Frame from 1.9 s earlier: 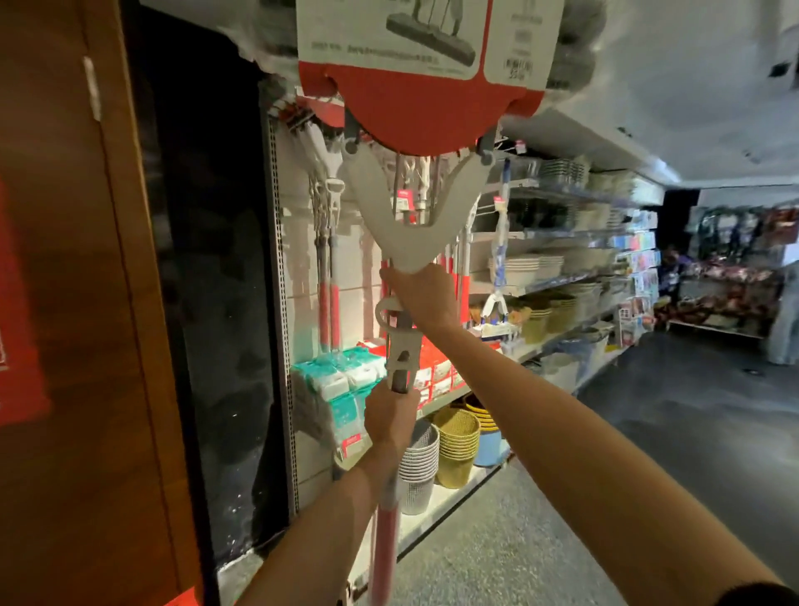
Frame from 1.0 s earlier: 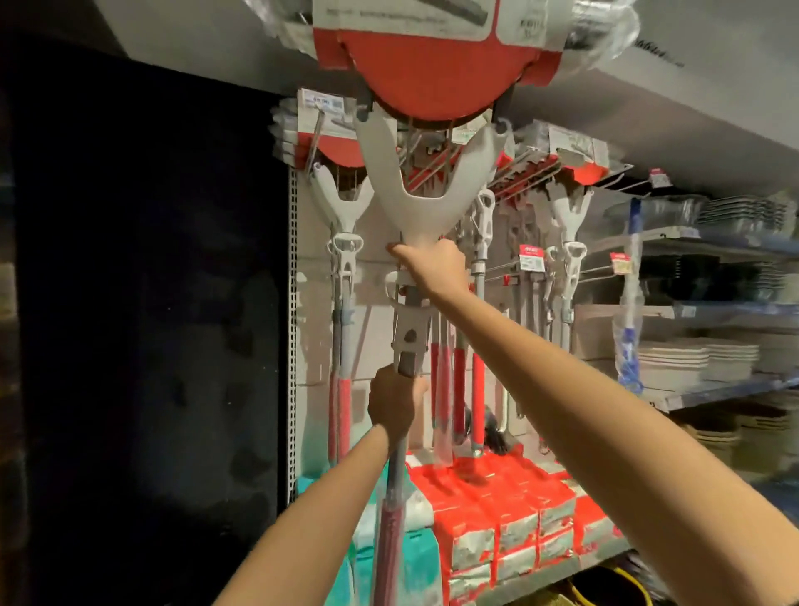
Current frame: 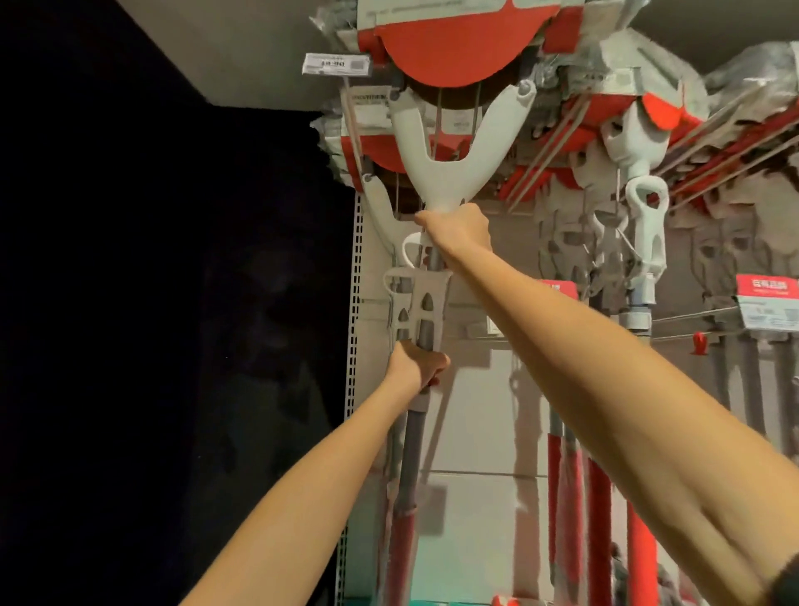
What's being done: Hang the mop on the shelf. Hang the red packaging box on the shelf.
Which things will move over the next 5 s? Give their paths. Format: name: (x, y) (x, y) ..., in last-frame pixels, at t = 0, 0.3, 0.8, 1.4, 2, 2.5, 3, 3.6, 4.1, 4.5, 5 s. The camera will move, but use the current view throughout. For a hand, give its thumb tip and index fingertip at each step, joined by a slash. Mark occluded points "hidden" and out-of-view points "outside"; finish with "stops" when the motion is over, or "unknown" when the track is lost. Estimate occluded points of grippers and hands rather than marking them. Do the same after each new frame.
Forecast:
sponge mop with white yoke and red grip: (428, 306) (415, 309) (416, 307) (398, 309) (399, 299) (399, 316) (397, 349) (387, 359) stops
left hand: (441, 364)/(436, 365) (431, 363)/(426, 361) (433, 358)/(430, 356) (414, 364)/(413, 362) (406, 354)/(405, 349) (405, 366)/(409, 364) (404, 381)/(382, 370) outside unknown
right hand: (417, 212)/(443, 216) (408, 218)/(428, 220) (415, 222)/(442, 222) (401, 224)/(423, 221) (389, 228)/(401, 224) (386, 249)/(400, 247) (370, 283)/(415, 260) outside unknown

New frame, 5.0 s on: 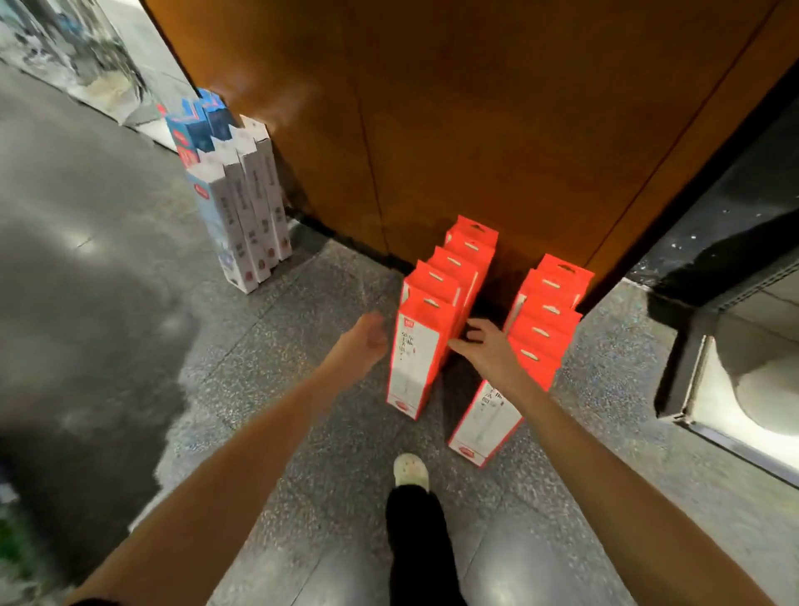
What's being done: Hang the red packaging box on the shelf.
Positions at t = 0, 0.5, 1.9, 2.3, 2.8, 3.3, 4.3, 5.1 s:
red and white flat mop box: (417, 356) (417, 356) (471, 239) outside hidden hidden hidden hidden
left hand: (381, 344)/(383, 325) (395, 321)/(392, 306) outside/(532, 32) unknown
right hand: (448, 344)/(463, 325) (431, 343)/(460, 336) (577, 54)/(655, 73) unknown

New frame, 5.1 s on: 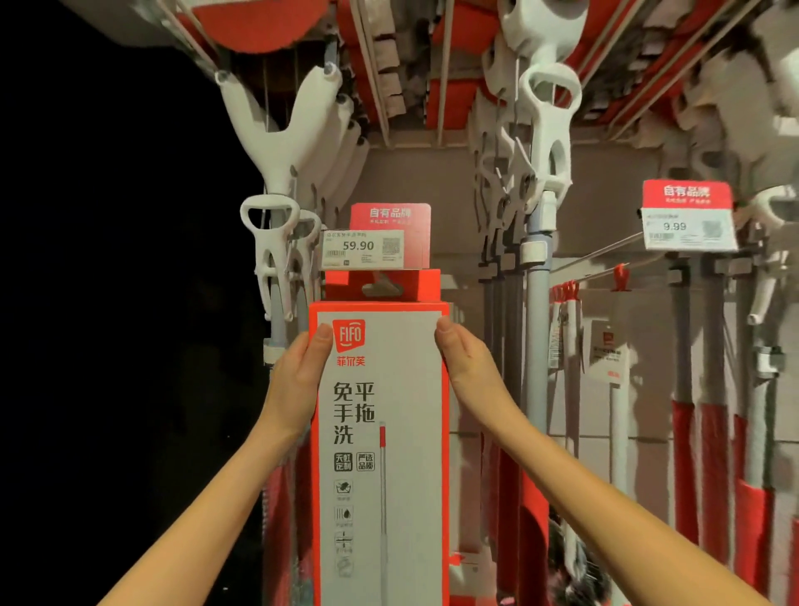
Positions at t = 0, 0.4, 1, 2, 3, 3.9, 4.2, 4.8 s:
red and white flat mop box: (381, 462) (389, 437) (393, 403) (364, 415) stops
left hand: (329, 320)/(350, 339) (351, 327)/(361, 341) (360, 315)/(374, 335) (77, 588)/(71, 526) unknown
right hand: (435, 315)/(415, 339) (434, 314)/(411, 320) (428, 318)/(419, 312) (228, 573)/(259, 510) unknown

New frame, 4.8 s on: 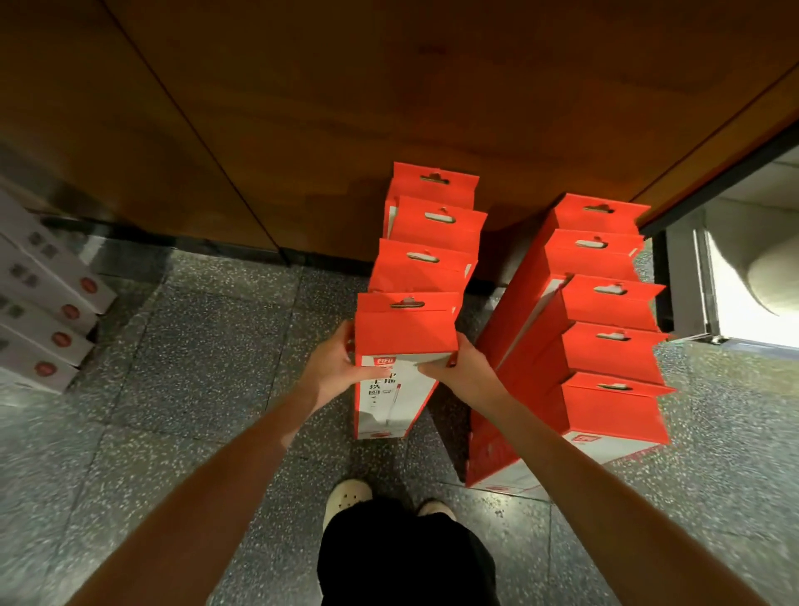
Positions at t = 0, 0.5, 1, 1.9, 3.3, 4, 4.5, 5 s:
red and white flat mop box: (399, 369) (499, 158) hidden hidden hidden hidden hidden hidden
right hand: (420, 366)/(435, 336) outside unknown

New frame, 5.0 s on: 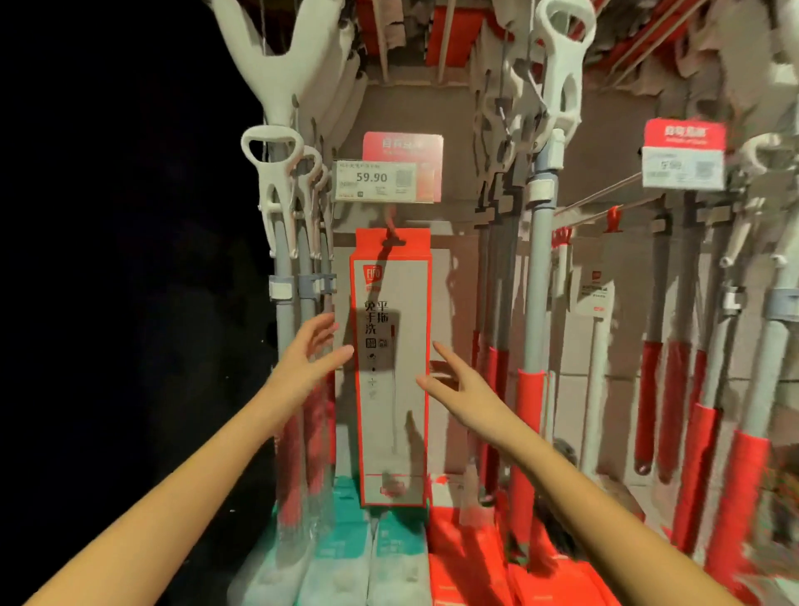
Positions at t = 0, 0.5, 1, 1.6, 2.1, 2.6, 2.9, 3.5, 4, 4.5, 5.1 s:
left hand: (356, 346)/(338, 313) outside unknown
right hand: (416, 377)/(430, 339) (129, 563)/(173, 481) outside outside outside outside outside outside outside outside outside

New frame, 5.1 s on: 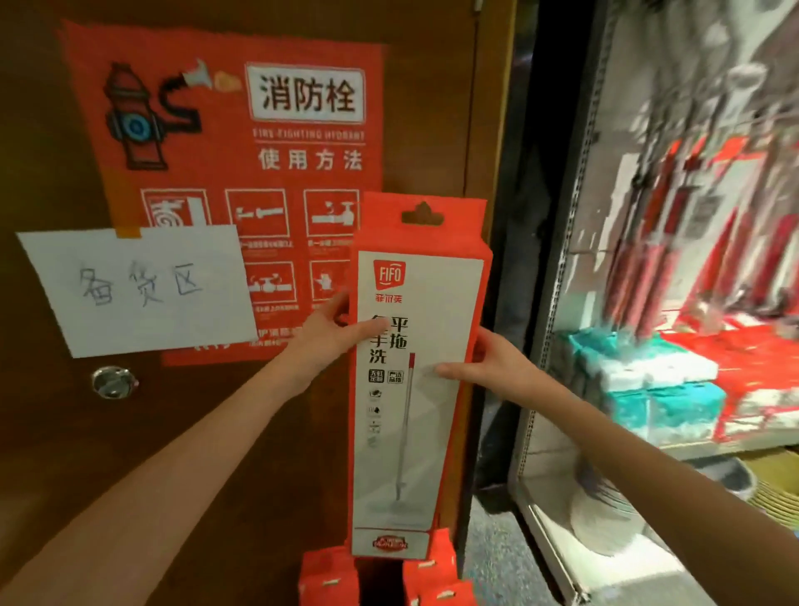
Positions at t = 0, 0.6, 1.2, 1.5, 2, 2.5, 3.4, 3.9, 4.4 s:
red and white flat mop box: (409, 381) outside outside outside outside (747, 225) (731, 237) (794, 238) hidden
left hand: (386, 323)/(372, 298) outside/(783, 262) outside (794, 223)/(794, 220) outside/(783, 178) (730, 195)/(731, 188) (719, 201)/(693, 202) (795, 282)/(787, 264) outside
right hand: (432, 367)/(436, 329) outside outside outside outside/(795, 203) (751, 219)/(749, 206) (739, 224)/(728, 211) outside/(774, 259) outside/(788, 382)

